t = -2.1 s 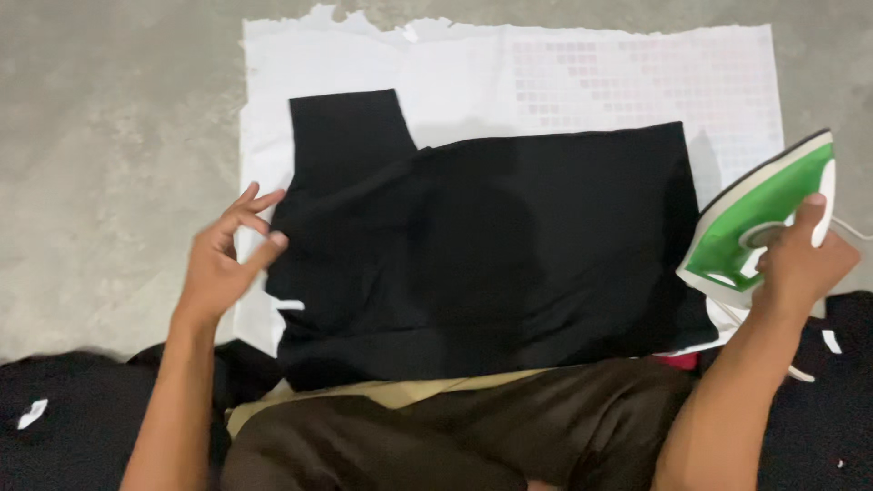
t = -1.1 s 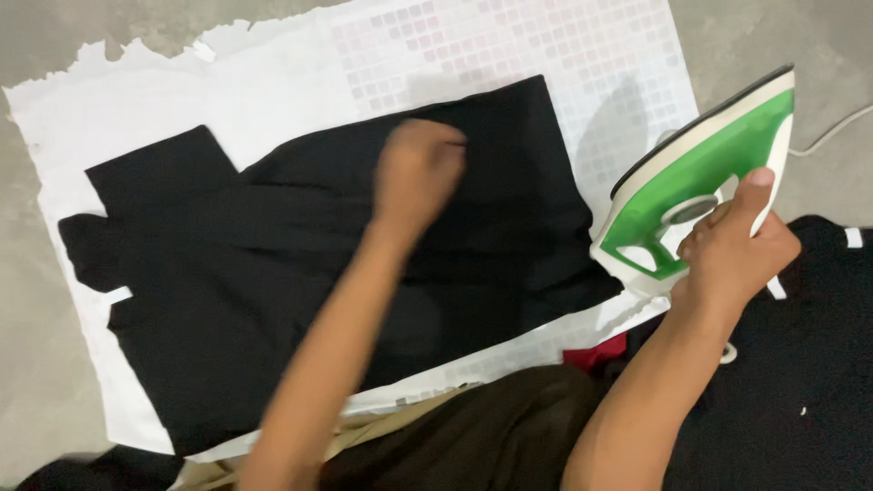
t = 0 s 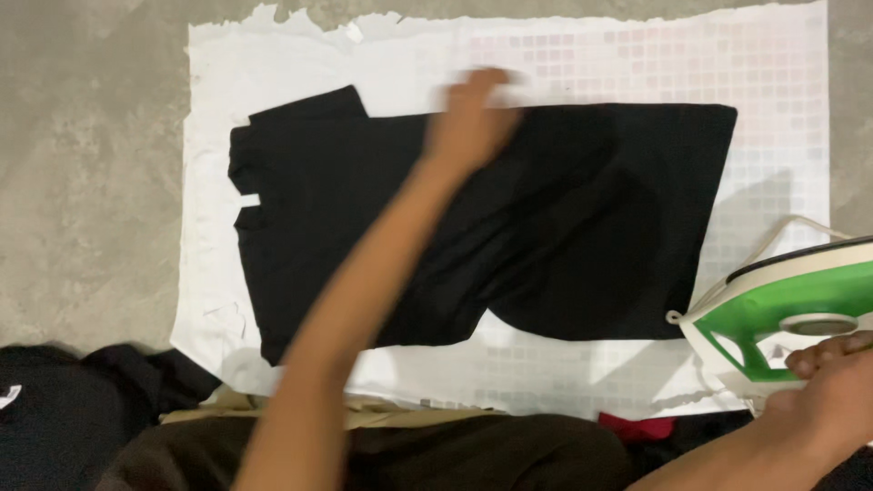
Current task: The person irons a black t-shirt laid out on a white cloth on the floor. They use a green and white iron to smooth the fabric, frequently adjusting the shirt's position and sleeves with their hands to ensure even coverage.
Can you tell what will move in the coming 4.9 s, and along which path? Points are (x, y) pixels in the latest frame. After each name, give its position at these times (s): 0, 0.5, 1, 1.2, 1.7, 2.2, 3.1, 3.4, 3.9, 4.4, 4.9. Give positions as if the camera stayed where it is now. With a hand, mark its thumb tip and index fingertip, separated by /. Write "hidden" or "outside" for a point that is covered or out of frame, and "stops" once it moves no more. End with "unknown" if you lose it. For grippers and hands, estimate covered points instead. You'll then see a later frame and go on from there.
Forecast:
green and white iron: (798, 314) (829, 291) (783, 286) (783, 275) (771, 302) (721, 305) (585, 314) (584, 305) (565, 302) (514, 298) (324, 301)
black t-shirt: (471, 225) (468, 213) (440, 200) (440, 200) (460, 202) (470, 212) (395, 253) (414, 237) (390, 239) (318, 266) (263, 258)
left hand: (505, 107)/(507, 82) (275, 116)/(265, 111) (385, 78)/(368, 48) (609, 109)/(610, 75) (676, 107)/(676, 99) (283, 286)/(255, 273) (277, 333)/(274, 321) (265, 243)/(241, 226) (291, 147)/(256, 170) (296, 310)/(295, 270) (286, 350)/(283, 342)
right hand: (846, 340)/(855, 345) (857, 377)/(868, 366) (872, 289)/(849, 339) (872, 275)/(809, 328) (815, 357)/(822, 348) unknown

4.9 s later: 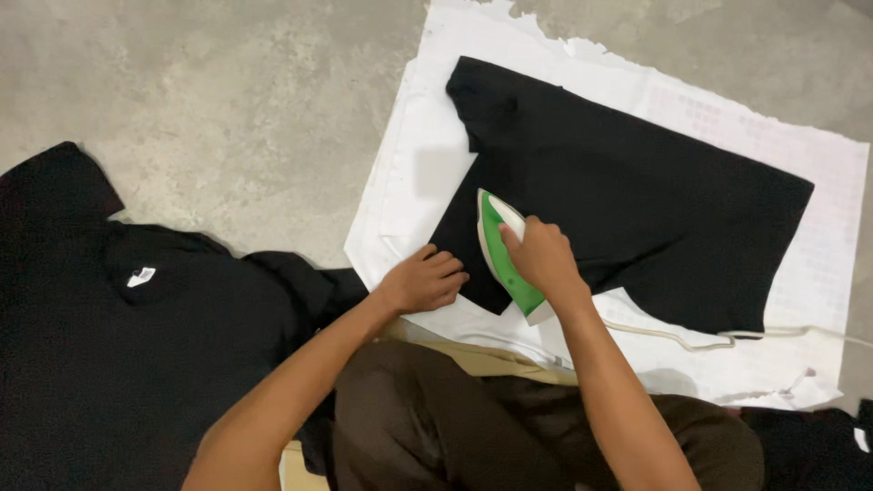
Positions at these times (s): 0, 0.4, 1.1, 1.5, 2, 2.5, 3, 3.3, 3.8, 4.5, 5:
green and white iron: (509, 252) (493, 215) (494, 180) (485, 237) (476, 249) (508, 273) (497, 275) (491, 210) (489, 200) (530, 313) (777, 264)
black t-shirt: (614, 205) (614, 205) (614, 205) (614, 205) (614, 205) (614, 205) (614, 205) (614, 205) (614, 205) (649, 216) (677, 214)
left hand: (462, 287)/(457, 280) (456, 288)/(451, 284) (442, 256)/(449, 242) (403, 246)/(408, 228) (397, 240)/(409, 219) (400, 255)/(422, 248) (415, 260)/(429, 255) (417, 264)/(433, 252) (421, 262)/(430, 255) (412, 263)/(427, 258) (437, 339)/(424, 336)
right hand: (501, 231)/(526, 238) (488, 183)/(511, 196) (485, 148)/(512, 159) (453, 234)/(483, 229) (450, 255)/(480, 246) (480, 269)/(510, 265) (480, 250)/(502, 262) (484, 182)/(509, 196) (476, 162)/(500, 178) (513, 297)/(534, 300) (809, 251)/(789, 284)

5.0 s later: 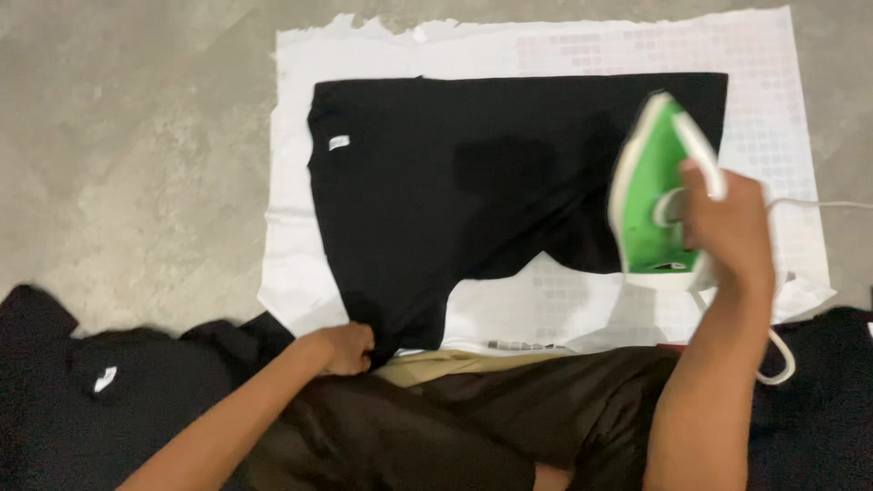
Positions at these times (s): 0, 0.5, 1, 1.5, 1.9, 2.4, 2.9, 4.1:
green and white iron: (663, 188) (872, 245) (835, 250) outside (862, 249) (820, 259) (610, 189) (371, 207)
left hand: (368, 360)/(360, 358) (643, 266)/(659, 255) (702, 247)/(699, 244) (700, 241)/(702, 227) (716, 226)/(720, 230) (734, 285)/(734, 272) (354, 207)/(337, 171) (331, 269)/(293, 171)
right hand: (687, 165)/(683, 206) outside outside outside outside (862, 292)/(857, 299) (617, 195)/(628, 195) (334, 211)/(370, 197)

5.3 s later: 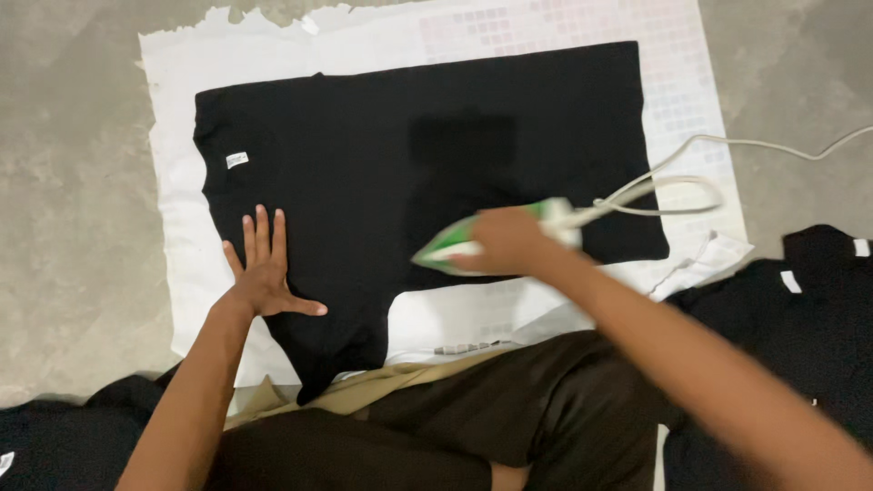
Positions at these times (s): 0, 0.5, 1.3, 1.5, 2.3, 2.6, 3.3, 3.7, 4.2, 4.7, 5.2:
green and white iron: (491, 241) (489, 237) (521, 202) (438, 223) (574, 199) (519, 198) (411, 187) (330, 201) (447, 173) (483, 190) (384, 233)
left hand: (325, 315)/(279, 212) (326, 314)/(276, 212) (321, 314)/(272, 212) (322, 314)/(274, 212) (328, 315)/(280, 215) (328, 316)/(279, 215) (324, 307)/(263, 210) (301, 270)/(226, 203) (310, 277)/(232, 205) (311, 284)/(232, 205) (311, 296)/(234, 206)
right hand: (450, 259)/(486, 250) (454, 259)/(494, 251) (482, 186)/(526, 193) (402, 236)/(438, 226) (540, 197)/(578, 195) (487, 197)/(523, 190) (370, 197)/(412, 179) (284, 218)/(322, 190) (406, 182)/(439, 162) (441, 203)/(483, 193) (340, 254)/(375, 233)

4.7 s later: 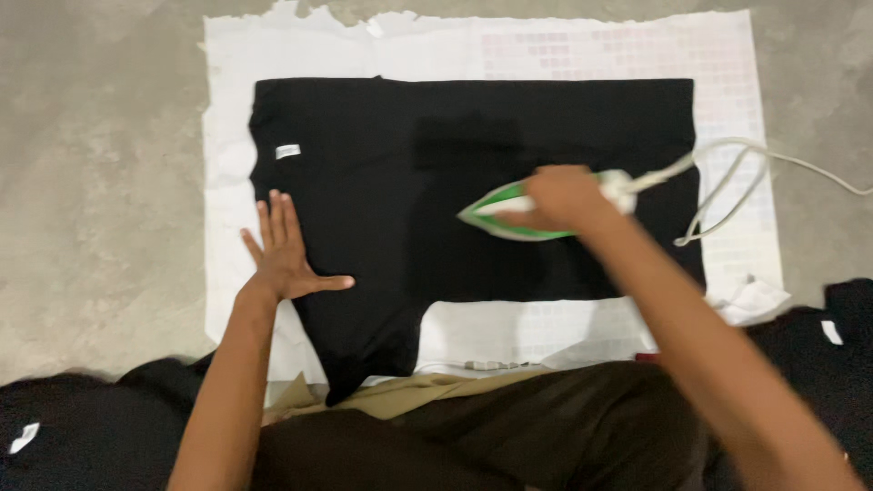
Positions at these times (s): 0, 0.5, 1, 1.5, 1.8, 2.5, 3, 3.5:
green and white iron: (539, 207) (436, 239) (652, 252) (522, 253) (671, 264) (454, 204) (692, 209) (701, 202)
black t-shirt: (471, 191) (471, 191) (471, 191) (471, 191) (471, 191) (471, 191) (471, 191) (486, 199)
left hand: (355, 282)/(285, 195) (352, 295)/(287, 196) (354, 296)/(285, 199) (353, 296)/(286, 198) (352, 294)/(284, 198) (354, 295)/(288, 198) (344, 261)/(292, 203) (364, 107)/(362, 95)
right hand: (497, 216)/(536, 211) (391, 255)/(424, 238) (620, 262)/(653, 262) (474, 267)/(507, 261) (636, 273)/(668, 275) (414, 191)/(448, 189) (689, 166)/(713, 218) (745, 159)/(730, 195)

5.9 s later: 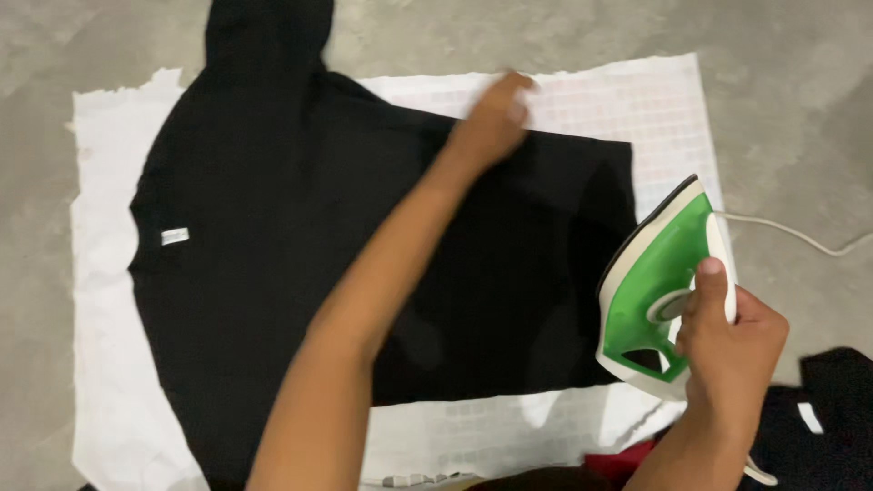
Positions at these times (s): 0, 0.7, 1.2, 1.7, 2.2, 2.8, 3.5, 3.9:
green and white iron: (663, 291) (723, 306) (720, 304) (718, 300) (729, 315) (653, 313) (321, 355) (368, 245)
black t-shirt: (382, 245) (389, 264) (379, 261) (376, 239) (394, 260) stops
left hand: (517, 103)/(529, 83) (603, 223)/(591, 226) (567, 267)/(563, 237) (621, 79)/(627, 83) (600, 281)/(604, 279) (525, 431)/(543, 400) (226, 267)/(215, 223) (218, 264)/(203, 220)
right hand: (711, 260)/(691, 329) (778, 279)/(753, 349) (773, 278)/(744, 339) (768, 272)/(749, 343) (789, 289)/(754, 332) (688, 278)/(676, 330) (267, 331)/(324, 321) (326, 210)/(378, 216)

